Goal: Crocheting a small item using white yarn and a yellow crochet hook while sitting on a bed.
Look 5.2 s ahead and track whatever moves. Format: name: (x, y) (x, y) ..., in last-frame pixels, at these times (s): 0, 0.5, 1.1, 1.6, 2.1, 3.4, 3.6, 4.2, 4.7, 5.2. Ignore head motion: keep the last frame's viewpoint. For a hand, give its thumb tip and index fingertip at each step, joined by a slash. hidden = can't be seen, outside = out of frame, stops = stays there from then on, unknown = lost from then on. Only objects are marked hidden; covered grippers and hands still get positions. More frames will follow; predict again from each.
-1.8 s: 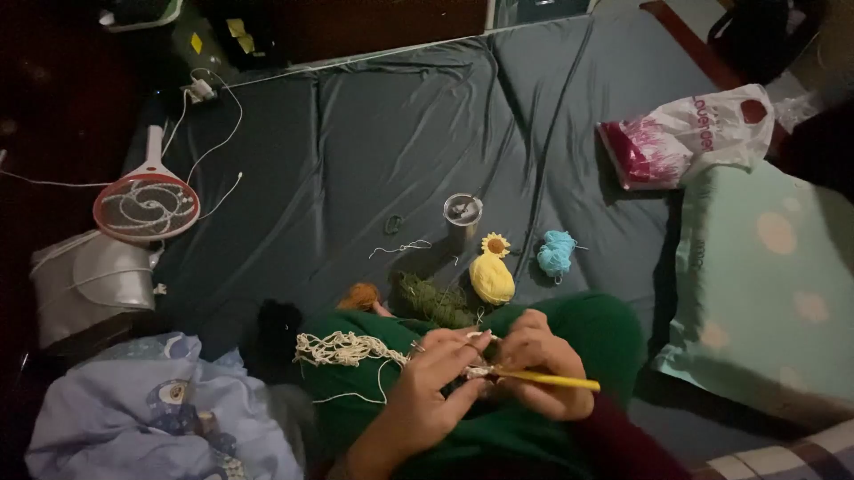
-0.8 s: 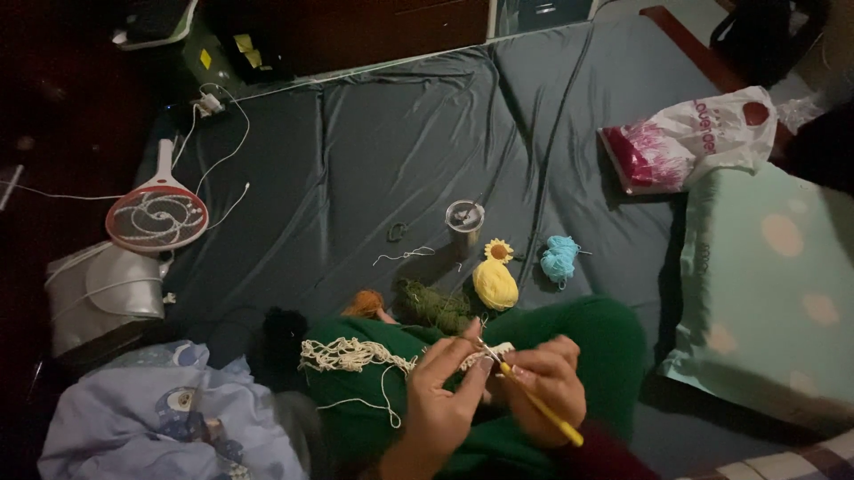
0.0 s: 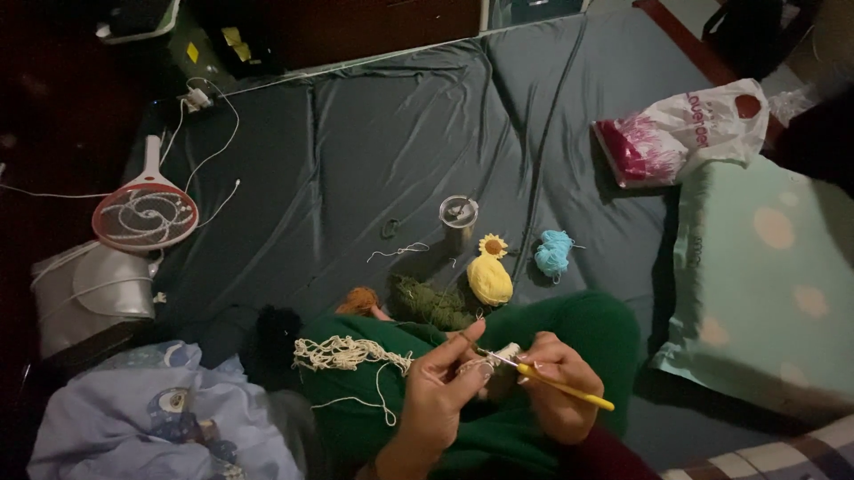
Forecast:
yellow crochet hook: (550, 381) (549, 392) (550, 390) (545, 365) (548, 360) (536, 404) (543, 394) (543, 393) (550, 395) (549, 382)
small white and green crochet piece: (502, 367) (494, 376) (485, 400) (491, 409) (499, 379) (500, 354) (501, 360) (499, 361) (493, 383) (485, 400)
left hand: (487, 367)/(478, 324) (467, 363)/(475, 334) (459, 375)/(476, 354) (463, 387)/(492, 377) (482, 380)/(498, 356) (501, 373)/(484, 327) (497, 382)/(497, 334) (491, 382)/(497, 349) (474, 380)/(480, 334) (469, 388)/(480, 379)
right hand: (525, 380)/(535, 367) (535, 386)/(532, 377) (528, 396)/(534, 385) (532, 371)/(537, 365) (534, 367)/(543, 358) (521, 383)/(522, 383) (531, 396)/(522, 380) (538, 392)/(523, 383) (535, 391)/(531, 383) (527, 389)/(537, 380)

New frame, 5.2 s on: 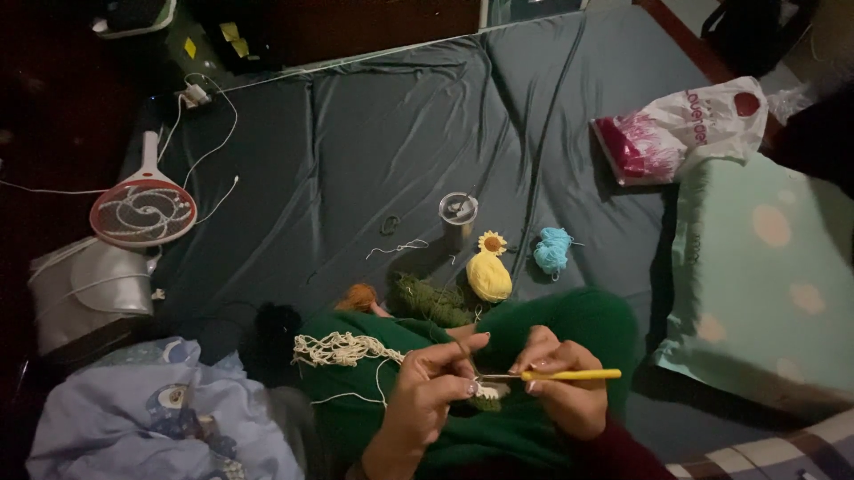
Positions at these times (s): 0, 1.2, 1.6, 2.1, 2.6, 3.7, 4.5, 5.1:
yellow crochet hook: (550, 376) (532, 356) (525, 361) (538, 355) (543, 362) (517, 333) (524, 338) (514, 347)
small white and green crochet piece: (486, 395) (493, 377) (493, 397) (503, 389) (495, 380) (477, 365) (479, 364) (472, 387)
left hand: (469, 382)/(480, 374) (480, 365)/(491, 326) (464, 369)/(478, 334) (493, 395)/(506, 340) (492, 385)/(478, 318) (458, 352)/(459, 363) (442, 342)/(457, 338) (435, 394)/(412, 390)
right hand: (528, 383)/(538, 374) (521, 359)/(522, 355) (512, 367)/(515, 366) (526, 369)/(524, 358) (514, 380)/(512, 363) (504, 339)/(492, 335) (513, 350)/(502, 336) (504, 360)/(491, 350)

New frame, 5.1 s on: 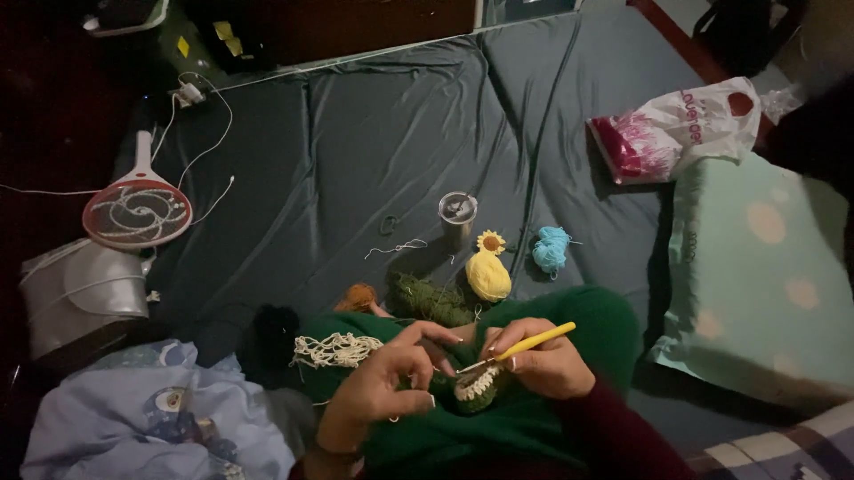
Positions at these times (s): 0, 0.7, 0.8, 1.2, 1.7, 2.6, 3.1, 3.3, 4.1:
yellow crochet hook: (518, 348) (520, 353) (523, 351) (521, 355) (515, 354) (515, 345) (522, 348) (530, 369) (540, 368)
small white and green crochet piece: (476, 388) (474, 385) (474, 386) (477, 385) (480, 384) (479, 372) (490, 379) (481, 380) (495, 371)
left hand: (440, 395)/(416, 392) (455, 362)/(450, 357) (456, 366)/(446, 354) (468, 396)/(455, 357) (477, 368)/(472, 316) (445, 366)/(472, 324) (484, 372)/(481, 325) (483, 377)/(486, 326) (482, 359)/(472, 317)
right hand: (508, 361)/(495, 351) (507, 367)/(494, 357) (507, 367)/(493, 359) (503, 372)/(489, 362) (499, 368)/(484, 355) (502, 355)/(499, 346) (508, 357)/(504, 346) (498, 380)/(505, 368) (519, 367)/(509, 364)

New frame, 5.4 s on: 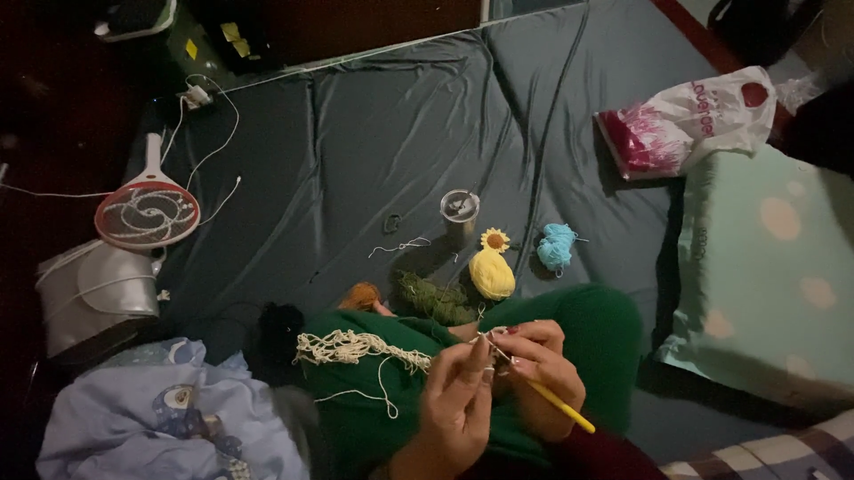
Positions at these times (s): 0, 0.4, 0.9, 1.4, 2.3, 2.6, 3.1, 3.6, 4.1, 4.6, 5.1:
yellow crochet hook: (542, 389) (540, 349) (517, 344) (516, 348) (515, 346) (515, 347) (521, 354) (529, 359) (525, 351) (541, 356) (547, 362)
small white and green crochet piece: (495, 349) (495, 364) (480, 370) (469, 374) (476, 367) (472, 369) (461, 380) stops
left hand: (489, 378)/(482, 336) (489, 368)/(482, 320) (472, 371)/(468, 319) (472, 375)/(459, 315) (476, 374)/(464, 364) (478, 376)/(451, 304) (472, 382)/(464, 328) (476, 389)/(470, 344) (478, 376)/(468, 320) (467, 384)/(467, 325) (462, 385)/(460, 387)
right hand: (516, 382)/(506, 365) (526, 356)/(530, 347) (504, 355)/(507, 347) (504, 361)/(506, 350) (500, 359)/(504, 347) (498, 360)/(504, 348) (510, 368)/(510, 354) (525, 378)/(516, 362) (512, 369)/(511, 356) (513, 381)/(510, 370) (508, 385)/(509, 376)

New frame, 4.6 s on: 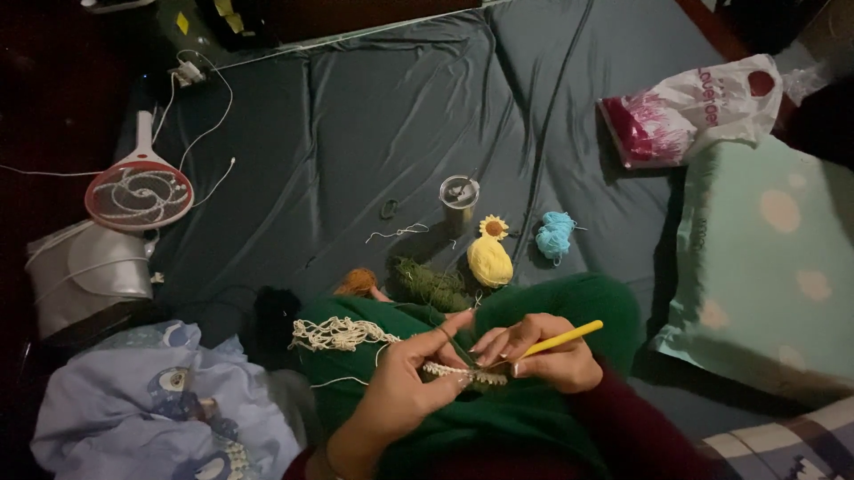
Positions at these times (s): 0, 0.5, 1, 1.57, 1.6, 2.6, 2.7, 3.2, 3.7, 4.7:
yellow crochet hook: (542, 347) (547, 352) (534, 379) (522, 399) (522, 399) (547, 354) (548, 354) (551, 339) (558, 374) (548, 353)
small white and green crochet piece: (467, 375) (466, 372) (457, 354) (454, 346) (454, 346) (465, 362) (466, 362) (474, 362) (479, 369) (482, 360)
left hand: (466, 373)/(467, 314) (460, 374)/(459, 376) (459, 348)/(462, 307) (462, 345)/(455, 325) (464, 346)/(461, 335) (461, 361)/(468, 311) (458, 363)/(463, 351) (462, 367)/(452, 367) (496, 375)/(497, 314) (504, 369)/(491, 309)
right hand: (512, 371)/(510, 360) (508, 375)/(509, 366) (490, 366)/(485, 358) (478, 370)/(482, 356) (477, 371)/(482, 359) (518, 365)/(513, 358) (515, 364)/(512, 356) (525, 351)/(523, 346) (533, 375)/(517, 359) (521, 357)/(521, 343)

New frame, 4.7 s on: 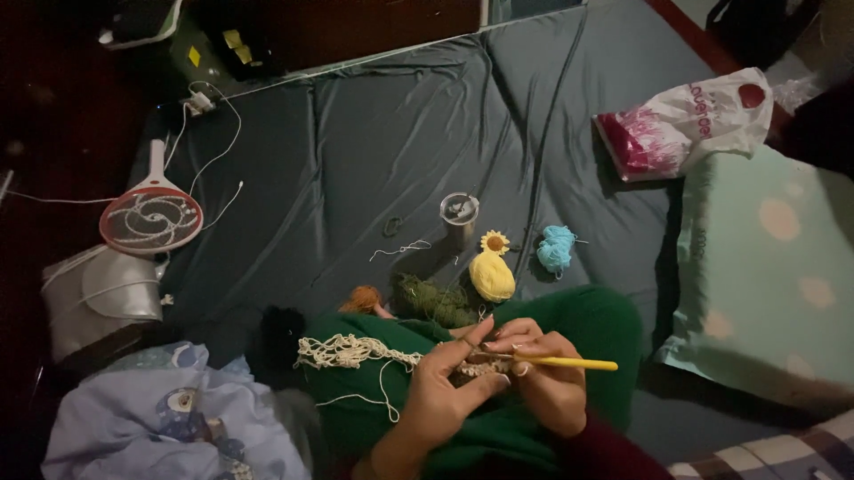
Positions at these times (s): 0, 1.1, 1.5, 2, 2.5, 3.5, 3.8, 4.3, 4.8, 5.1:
small white and green crochet piece: (483, 369) (498, 370) (489, 390) (479, 379) (486, 400) (483, 409) (478, 409) (493, 362) (485, 370) (479, 369)
left hand: (505, 378)/(492, 320) (486, 367)/(480, 316) (469, 377)/(484, 328) (496, 379)/(490, 323) (487, 384)/(501, 335) (478, 393)/(514, 348) (474, 391)/(514, 343) (504, 369)/(491, 312) (501, 371)/(482, 302) (495, 370)/(472, 299)
right hand: (520, 365)/(520, 351) (534, 369)/(535, 356) (544, 374)/(528, 373) (531, 371)/(529, 360) (539, 371)/(522, 373) (525, 368)/(522, 365) (527, 358)/(522, 358) (527, 352)/(527, 341) (519, 360)/(519, 348) (515, 371)/(510, 360)

